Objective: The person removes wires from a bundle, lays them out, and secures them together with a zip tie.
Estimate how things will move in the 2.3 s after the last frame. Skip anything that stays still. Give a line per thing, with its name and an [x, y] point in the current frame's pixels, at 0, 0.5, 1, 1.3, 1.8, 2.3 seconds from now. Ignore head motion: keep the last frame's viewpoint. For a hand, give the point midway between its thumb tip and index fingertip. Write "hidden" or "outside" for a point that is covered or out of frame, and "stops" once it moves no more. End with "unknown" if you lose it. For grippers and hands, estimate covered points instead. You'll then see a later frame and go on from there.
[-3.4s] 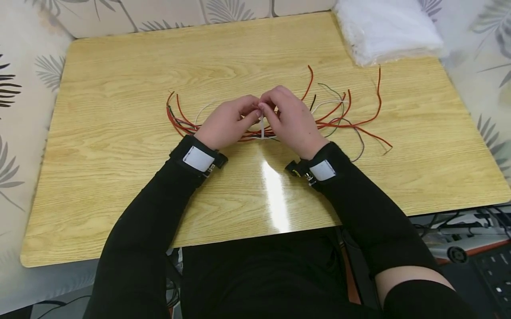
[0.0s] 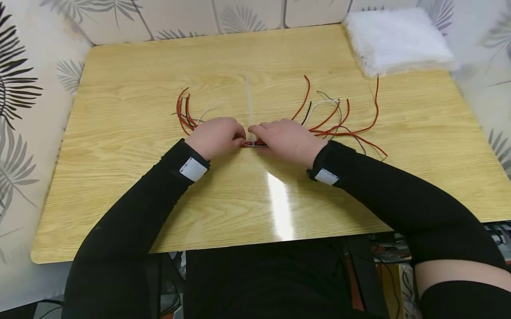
bundle of mostly red wires: [259, 144] [255, 143] [258, 144] [262, 142] [266, 139] [270, 139]
left hand: [247, 144] [241, 147] [210, 146] stops
right hand: [257, 142] [256, 143] [260, 142] [289, 136] [320, 138] [325, 139]

